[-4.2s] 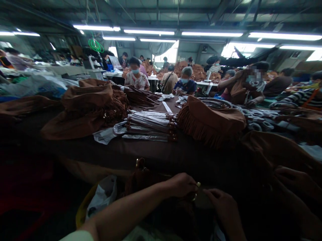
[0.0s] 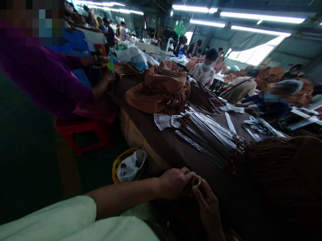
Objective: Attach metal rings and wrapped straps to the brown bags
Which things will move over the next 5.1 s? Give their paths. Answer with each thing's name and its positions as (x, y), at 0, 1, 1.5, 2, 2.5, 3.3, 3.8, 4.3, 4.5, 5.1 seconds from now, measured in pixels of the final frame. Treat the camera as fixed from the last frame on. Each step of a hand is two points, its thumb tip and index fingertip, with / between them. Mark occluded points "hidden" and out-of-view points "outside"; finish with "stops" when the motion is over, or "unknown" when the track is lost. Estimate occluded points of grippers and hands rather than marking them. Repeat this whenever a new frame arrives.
gold metal ring: (196, 181) (197, 184) (199, 182) (197, 182) (198, 183) (198, 184) (198, 188) (198, 187) (197, 186) (196, 184)
left hand: (193, 195)/(197, 176) (193, 196)/(195, 174) (195, 197)/(197, 174) (195, 199)/(195, 173) (195, 200)/(195, 173) (194, 202)/(195, 174) (194, 204)/(195, 175) (192, 200)/(195, 174) stops
right hand: (194, 186)/(194, 178) (200, 180)/(193, 178) (199, 185)/(195, 181) (196, 186)/(195, 178) (195, 186)/(195, 178) (197, 185)/(193, 180) (200, 188)/(195, 181) (199, 189)/(200, 181) (197, 189)/(198, 183) (197, 189)/(198, 184)

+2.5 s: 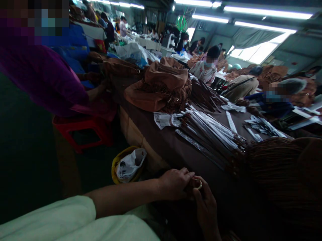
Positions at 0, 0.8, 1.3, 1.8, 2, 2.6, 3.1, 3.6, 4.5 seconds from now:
brown fringed bag: (181, 214) (178, 214) (178, 216) (177, 215) (177, 216) (177, 215) (179, 212) (174, 200) (170, 178)
gold metal ring: (198, 183) (197, 185) (198, 189) (197, 188) (197, 187) (196, 185) (200, 185) (198, 182) (190, 175)
left hand: (195, 201)/(195, 174) (194, 204)/(195, 175) (193, 205)/(195, 176) (192, 201)/(195, 174) (192, 201)/(195, 175) (192, 200)/(195, 174) (199, 200)/(201, 184) (200, 195)/(199, 180) (184, 160)/(183, 154)
right hand: (195, 187)/(194, 179) (197, 187)/(193, 180) (200, 190)/(195, 182) (199, 190)/(200, 182) (196, 190)/(198, 184) (197, 190)/(198, 184) (199, 189)/(196, 193) (202, 176)/(204, 189) (186, 135)/(188, 141)

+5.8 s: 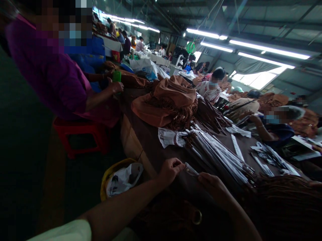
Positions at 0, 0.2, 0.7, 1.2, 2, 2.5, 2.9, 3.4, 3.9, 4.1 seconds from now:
brown fringed bag: (169, 218) (169, 218) (169, 218) (168, 231) outside outside stops
plastic-wrapped brown strap: (206, 182) (207, 184) (214, 188) (228, 216) outside outside hidden hidden hidden hidden
left hand: (185, 165)/(183, 168) (188, 168)/(184, 173) (189, 169)/(188, 171) (198, 211)/(196, 190) (201, 239)/(201, 215) (203, 238)/(201, 212) (204, 237)/(200, 211) (203, 239)/(201, 216) (205, 237)/(197, 212) (204, 238)/(197, 211)
right hand: (197, 177)/(200, 185) (198, 178)/(200, 186) (208, 176)/(203, 174) (201, 184)/(206, 192) (210, 214)/(210, 220) (201, 224)/(209, 236) (202, 225)/(209, 237) (200, 223)/(206, 235) (202, 216)/(210, 235) (200, 217)/(209, 234)

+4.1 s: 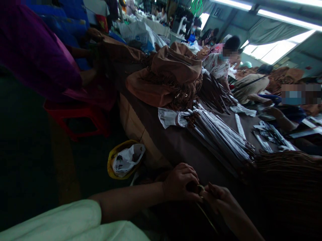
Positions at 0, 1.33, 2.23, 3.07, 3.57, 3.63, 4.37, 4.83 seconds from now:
plastic-wrapped brown strap: hidden (222, 226) (223, 228) (226, 232) (221, 207) (220, 205) (224, 220) (223, 221)
left hand: (205, 206)/(198, 185) (204, 205)/(202, 184) (201, 205)/(200, 186) (201, 206)/(200, 187) (202, 206)/(205, 185) stops
right hand: (201, 190)/(208, 203) (205, 189)/(207, 201) (201, 188)/(207, 199) (201, 189)/(204, 201) (203, 193)/(201, 196) (202, 193)/(201, 197) (215, 190)/(212, 197) (209, 186)/(207, 189)

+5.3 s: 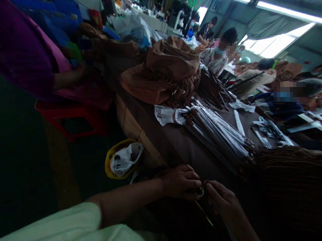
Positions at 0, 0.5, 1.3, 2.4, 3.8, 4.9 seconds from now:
brown fringed bag: (179, 214) (178, 215) (177, 216) (178, 221) (180, 232) (178, 236)
gold metal ring: (200, 191) (199, 191) (201, 193) (207, 202) (212, 213) hidden
plastic-wrapped brown strap: (224, 224) (227, 220) (238, 227) (241, 236) outside hidden
left hand: (201, 203)/(201, 187) (198, 201)/(200, 187) (202, 203)/(201, 188) (210, 204)/(206, 197) (216, 207)/(211, 209) (210, 200)/(205, 203)
right hand: (206, 185)/(203, 186) (204, 182)/(204, 192) (204, 190)/(212, 203) (214, 201)/(211, 210) (219, 215)/(219, 225) (207, 204)/(206, 218)

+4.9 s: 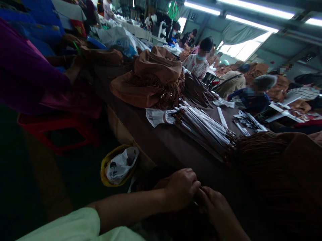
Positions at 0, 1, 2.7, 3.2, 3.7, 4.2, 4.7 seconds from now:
brown fringed bag: (176, 220) (191, 219) outside (199, 235) (187, 225) (185, 228) outside
gold metal ring: hidden hidden outside (235, 234) (223, 228) (231, 239) outside
plastic-wrapped brown strap: hidden (229, 216) hidden (199, 179) (190, 178) (185, 179) (189, 191)
left hand: (200, 183)/(197, 187) (197, 174)/(193, 178) unknown
right hand: (198, 188)/(199, 201) (216, 178)/(205, 175) outside/(234, 236) (244, 240)/(233, 233) (221, 228)/(221, 219) outside/(226, 226) outside/(227, 237)

